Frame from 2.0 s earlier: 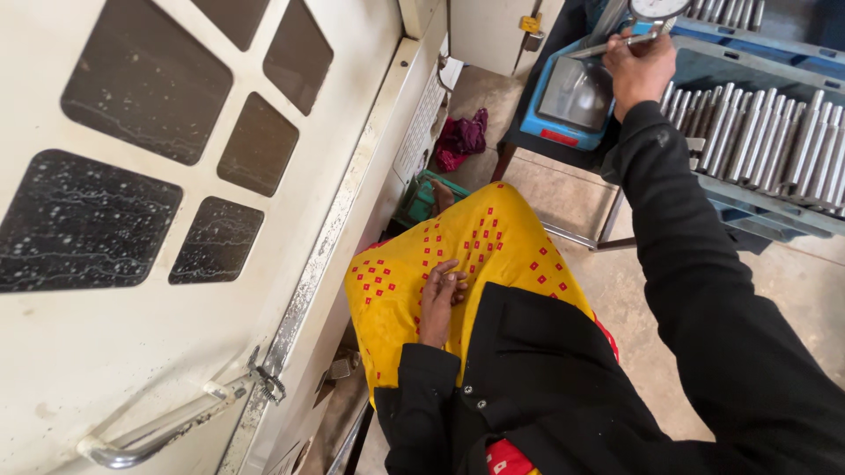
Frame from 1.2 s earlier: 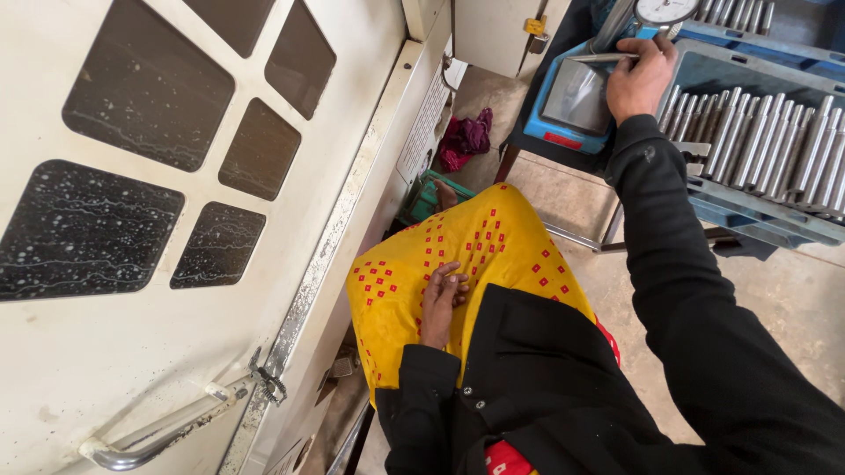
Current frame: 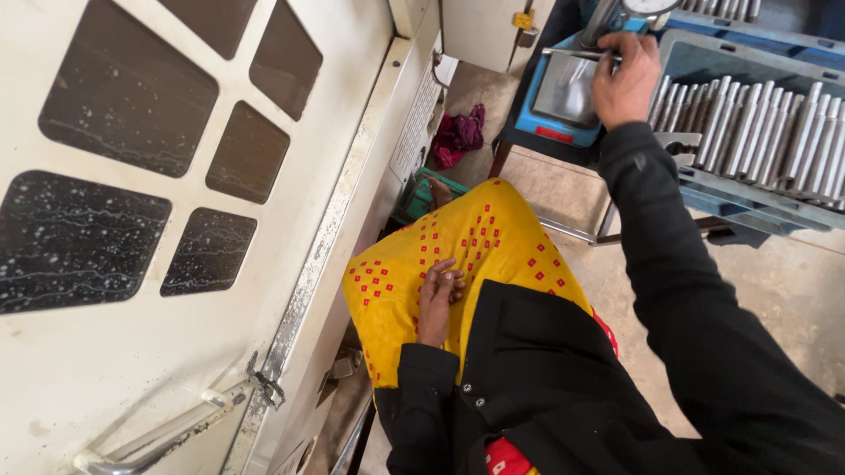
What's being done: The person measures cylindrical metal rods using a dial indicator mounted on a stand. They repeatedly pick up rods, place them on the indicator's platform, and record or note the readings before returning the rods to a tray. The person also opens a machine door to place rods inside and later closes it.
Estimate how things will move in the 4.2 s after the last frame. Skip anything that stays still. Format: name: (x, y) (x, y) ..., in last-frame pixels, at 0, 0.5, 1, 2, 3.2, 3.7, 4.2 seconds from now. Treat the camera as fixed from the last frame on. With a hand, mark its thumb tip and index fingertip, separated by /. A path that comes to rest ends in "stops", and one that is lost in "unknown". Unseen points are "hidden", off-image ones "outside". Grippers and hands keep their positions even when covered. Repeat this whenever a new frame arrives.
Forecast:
cylindrical steel rod: hidden hidden hidden (743, 119) hidden (430, 312) (425, 314)
cylindrical steel rod: hidden hidden hidden (753, 124) hidden (437, 314) (427, 305)
left hand: (450, 273)/(454, 262) (451, 271)/(456, 261) (450, 271)/(454, 260) (453, 270)/(457, 259) (451, 272)/(456, 262) (418, 295)/(441, 292) (394, 307)/(394, 287)
right hand: (613, 63)/(608, 48) (664, 89)/(665, 75) (720, 96)/(722, 90) (768, 102)/(786, 74) (614, 154)/(608, 160) (461, 366)/(437, 364) (453, 333)/(440, 297)

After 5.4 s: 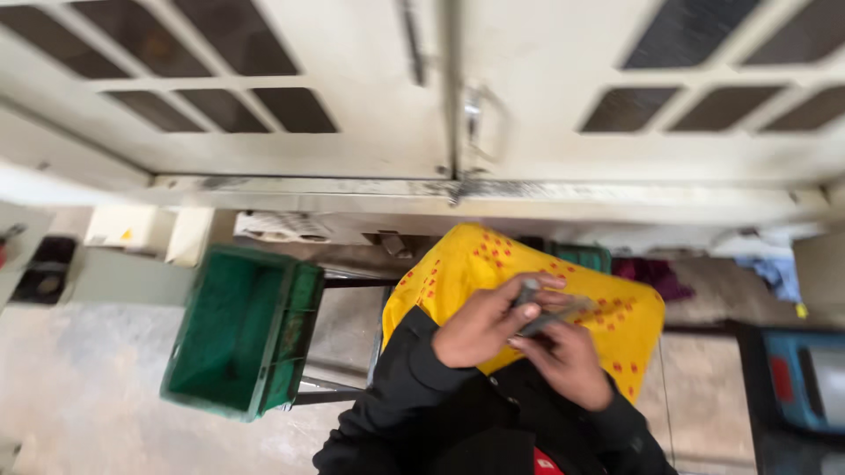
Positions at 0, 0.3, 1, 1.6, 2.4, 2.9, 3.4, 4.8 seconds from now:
cylindrical steel rod: (524, 296) (363, 243) (366, 56) (372, 66) (391, 63) (398, 52) (409, 57) (399, 69)
cylindrical steel rod: (552, 317) (584, 294) (467, 97) (465, 112) (465, 120) (466, 118) (454, 131) (452, 133)
left hand: (529, 304)/(548, 280) (368, 219)/(388, 217) (383, 39)/outside (389, 34)/outside (410, 37)/(440, 16) (416, 27)/(444, 15) (429, 35)/(447, 25) (427, 40)/(437, 4)
right hand: (520, 336)/(519, 317) (546, 265)/(546, 255) (455, 97)/(464, 60) (443, 92)/(446, 77) (440, 96)/(447, 84) (442, 96)/(447, 76) (426, 105)/(437, 73) (419, 93)/(427, 66)

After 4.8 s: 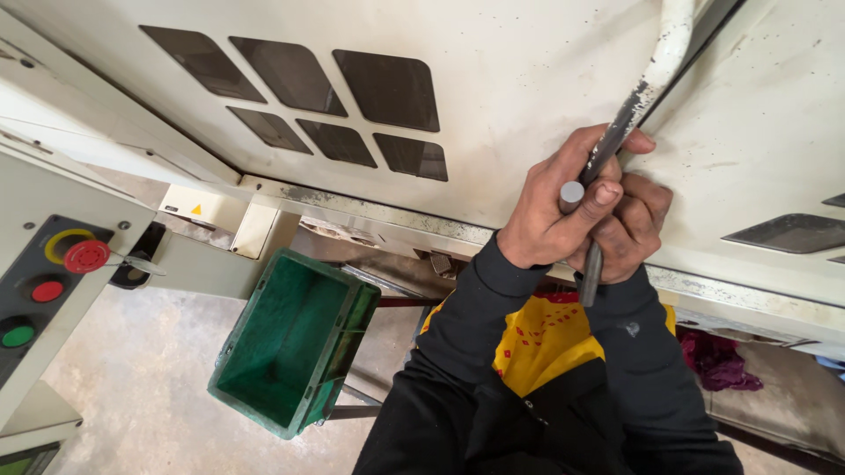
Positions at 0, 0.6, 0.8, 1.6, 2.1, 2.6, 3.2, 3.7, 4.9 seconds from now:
cylindrical steel rod: (570, 198) (571, 198) (566, 200) (564, 201) (564, 201) (565, 201) (556, 196) (549, 189) (481, 187)
cylindrical steel rod: (594, 257) (594, 258) (591, 258) (588, 256) (587, 254) (587, 256) (589, 254) (587, 246) (585, 239)
cream sliding machine door with windows and painted handle: (383, 99) (383, 99) (383, 99) (383, 99) (383, 99) (383, 99) (383, 99) (376, 100) (319, 94)
left hand: (618, 184)/(633, 144) (618, 185)/(628, 139) (614, 184)/(627, 139) (612, 186)/(623, 139) (610, 186)/(622, 137) (608, 188)/(624, 138) (604, 197)/(626, 138) (599, 182)/(621, 141) (527, 155)/(532, 130)
right hand: (562, 203)/(584, 184) (562, 207)/(583, 183) (563, 205)/(579, 186) (559, 204)/(573, 191) (554, 210)/(571, 193) (559, 207)/(574, 194) (556, 221)/(571, 193) (556, 216)/(567, 200) (545, 219)/(557, 215)

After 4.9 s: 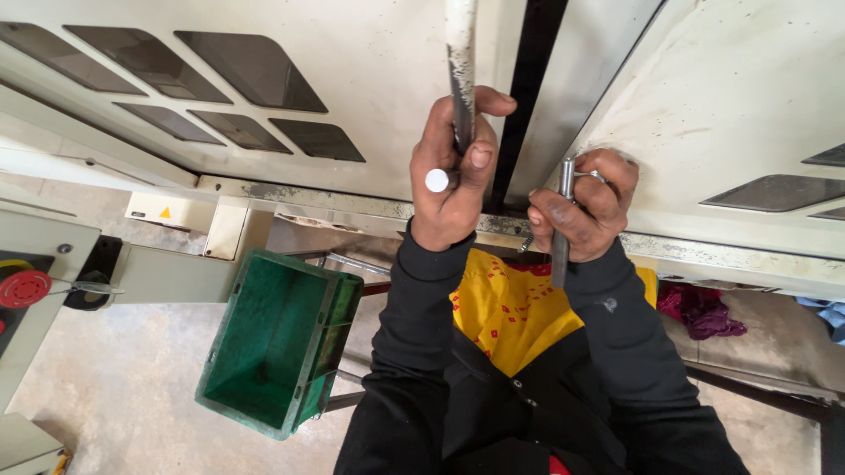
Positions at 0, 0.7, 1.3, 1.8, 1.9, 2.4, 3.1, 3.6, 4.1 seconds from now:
left hand: (489, 141)/(494, 110) (478, 144)/(482, 109) (480, 148)/(481, 100) (480, 147)/(483, 102) (481, 147)/(482, 102) (479, 147)/(480, 101) (478, 152)/(476, 96) stops

